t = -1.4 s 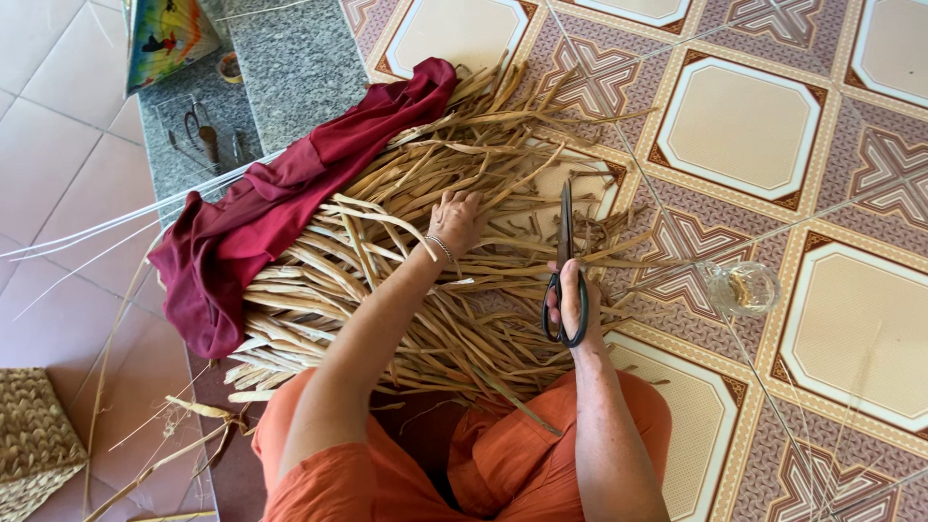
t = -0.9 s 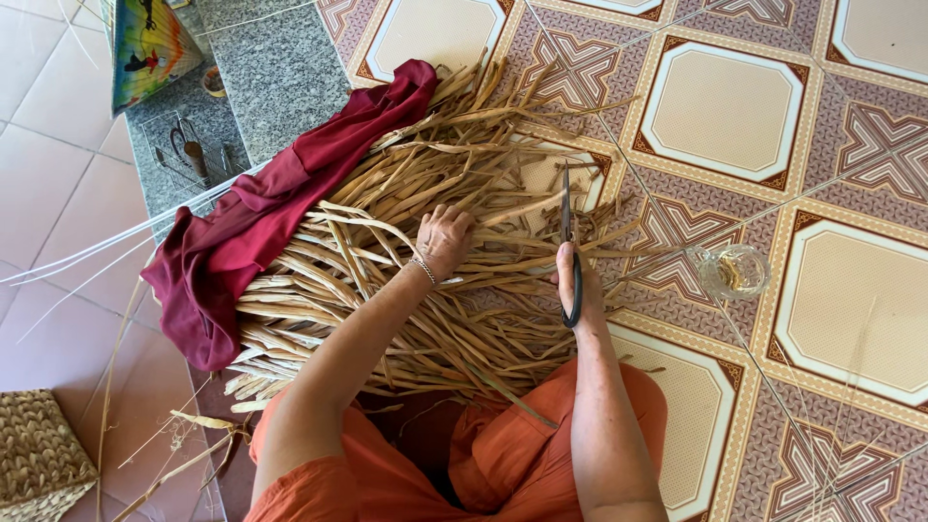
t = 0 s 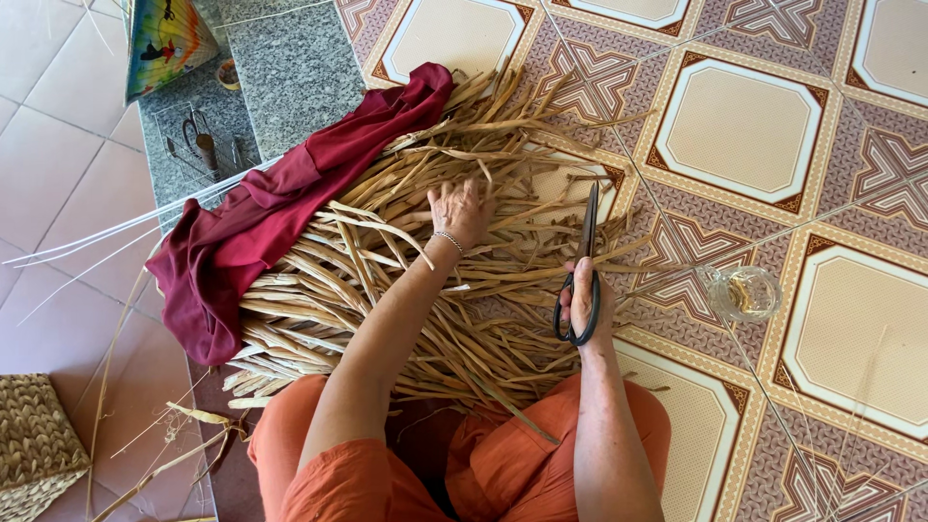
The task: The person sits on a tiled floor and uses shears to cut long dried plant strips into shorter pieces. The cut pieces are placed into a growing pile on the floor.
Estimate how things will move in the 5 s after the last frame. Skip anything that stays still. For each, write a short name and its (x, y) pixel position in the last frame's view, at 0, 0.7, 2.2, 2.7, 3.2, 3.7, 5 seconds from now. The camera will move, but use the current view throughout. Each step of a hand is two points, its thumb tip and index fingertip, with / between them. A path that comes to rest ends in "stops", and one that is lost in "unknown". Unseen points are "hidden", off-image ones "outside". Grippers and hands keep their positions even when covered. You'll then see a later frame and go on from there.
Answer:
large black-handled shears: (584, 261) (589, 258) (587, 260) (526, 290) (467, 270) (463, 284) (461, 275)
small bunch of dried plant strips: hidden hidden (417, 179) (398, 189) (390, 206) (397, 197) (399, 201)
left hand: (494, 201)/(477, 182) (515, 223)/(518, 213) (427, 205)/(410, 188) (384, 207)/(392, 199) (387, 213)/(400, 209) (386, 198)/(393, 202) (405, 215)/(401, 201)
right hand: (588, 262)/(566, 268) (597, 272)/(582, 248) (590, 267)/(569, 264) (529, 313)/(517, 284) (466, 290)/(463, 264) (455, 309)/(457, 280) (456, 296)/(465, 271)

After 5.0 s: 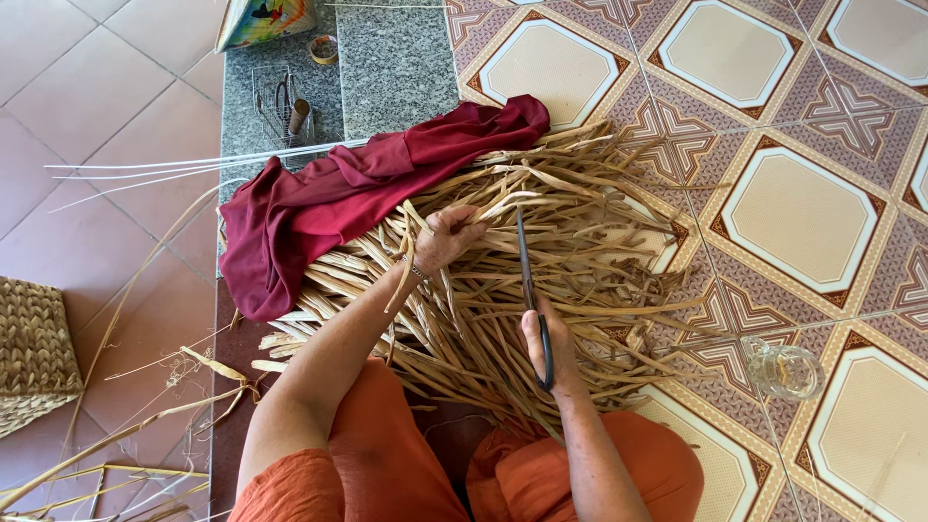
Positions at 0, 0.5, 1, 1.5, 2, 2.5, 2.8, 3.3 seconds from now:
large black-handled shears: (531, 294) (530, 292) (531, 298) (528, 296) (563, 308) (588, 292) (610, 291) (599, 295)
small bunch of dried plant strips: (481, 215) (484, 229) (469, 236) (477, 233) (535, 226) (539, 207) (546, 208) (525, 181)
left hand: (485, 228)/(482, 215) (491, 240)/(485, 230) (478, 220)/(478, 219) (469, 221)/(472, 212) (539, 256)/(535, 227) (530, 228)/(538, 220) (541, 219)/(544, 224) (510, 184)/(514, 190)
right hand: (530, 311)/(527, 293) (523, 302)/(527, 293) (542, 294)/(515, 306) (562, 301)/(507, 293) (546, 329)/(573, 272) (613, 330)/(570, 274) (639, 328)/(595, 273) (617, 315)/(586, 275)

